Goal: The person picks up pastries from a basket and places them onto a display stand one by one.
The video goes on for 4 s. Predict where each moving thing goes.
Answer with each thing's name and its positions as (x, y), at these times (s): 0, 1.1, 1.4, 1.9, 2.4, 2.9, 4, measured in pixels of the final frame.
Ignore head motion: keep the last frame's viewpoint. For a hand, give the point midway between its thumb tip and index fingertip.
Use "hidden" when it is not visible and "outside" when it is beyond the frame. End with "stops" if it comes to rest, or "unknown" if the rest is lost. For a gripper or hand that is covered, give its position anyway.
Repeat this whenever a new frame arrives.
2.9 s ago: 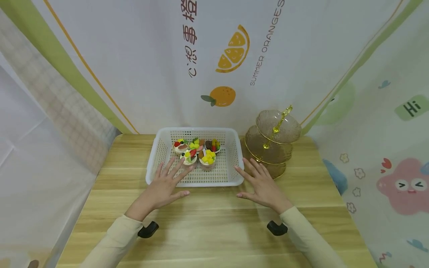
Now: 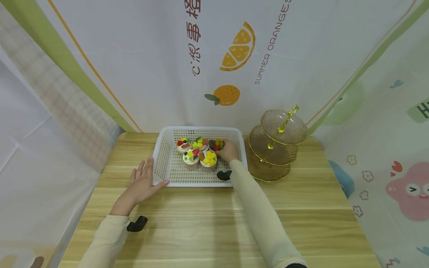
cupcake with chocolate swirl and fruit: (217, 146) (216, 133) (223, 136) (248, 138) (283, 128) (288, 129) (288, 131)
right hand: (216, 146) (214, 134) (221, 136) (247, 139) (282, 130) (289, 129) (288, 131)

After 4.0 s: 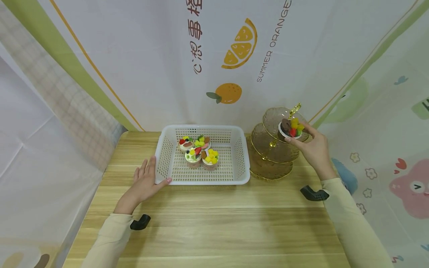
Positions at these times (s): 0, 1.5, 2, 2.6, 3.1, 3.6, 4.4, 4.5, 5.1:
right hand: (291, 128) (295, 146) (240, 146) (208, 132) (204, 138) (204, 142) (201, 147) stops

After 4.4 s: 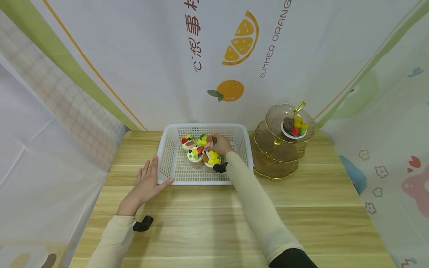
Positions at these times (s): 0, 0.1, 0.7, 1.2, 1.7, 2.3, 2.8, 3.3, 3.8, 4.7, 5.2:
cupcake with green, yellow and pink toppings: (205, 142) (205, 142) (205, 142) (205, 141) (206, 135) (212, 129) (238, 137) (263, 142) (269, 139) stops
right hand: (203, 145) (203, 145) (203, 146) (203, 146) (204, 138) (210, 131) (236, 140) (262, 148) (267, 145) (264, 144) (263, 144)

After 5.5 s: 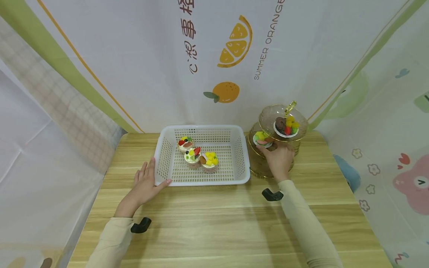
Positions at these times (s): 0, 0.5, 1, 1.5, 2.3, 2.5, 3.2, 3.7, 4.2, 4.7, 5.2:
cupcake with strawberry, blueberry and pink wafer: (185, 144) (185, 144) (185, 144) (185, 144) (185, 144) (185, 144) (186, 142) (186, 143) (186, 143) (186, 136) (189, 127)
right hand: (258, 144) (261, 145) (256, 152) (206, 137) (191, 142) (190, 142) (184, 145) (184, 148) (186, 145) (183, 138) (186, 129)

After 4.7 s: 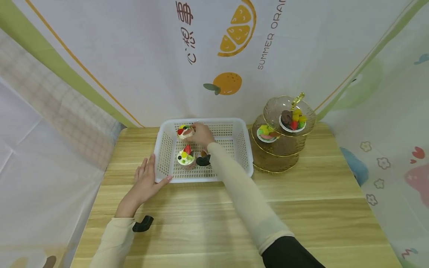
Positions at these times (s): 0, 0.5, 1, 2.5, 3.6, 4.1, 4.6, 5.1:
cupcake with strawberry, blueberry and pink wafer: (186, 132) (188, 122) (201, 127) (297, 146) (293, 139) stops
right hand: (183, 133) (185, 124) (199, 128) (297, 147) (292, 139) (290, 139) (295, 139) (274, 152)

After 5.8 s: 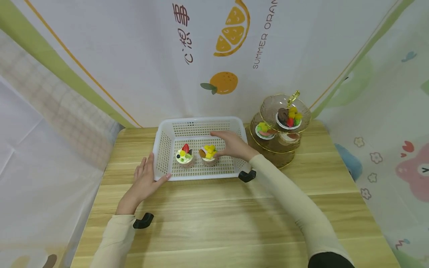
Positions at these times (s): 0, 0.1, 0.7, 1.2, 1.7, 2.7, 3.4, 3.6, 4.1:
cupcake with yellow mango cubes: (208, 154) (208, 154) (209, 153) (209, 153) (209, 147) (234, 140) (268, 162) (268, 165) (264, 162)
right hand: (209, 145) (207, 146) (206, 154) (207, 154) (207, 147) (235, 141) (268, 164) (269, 167) (264, 164)

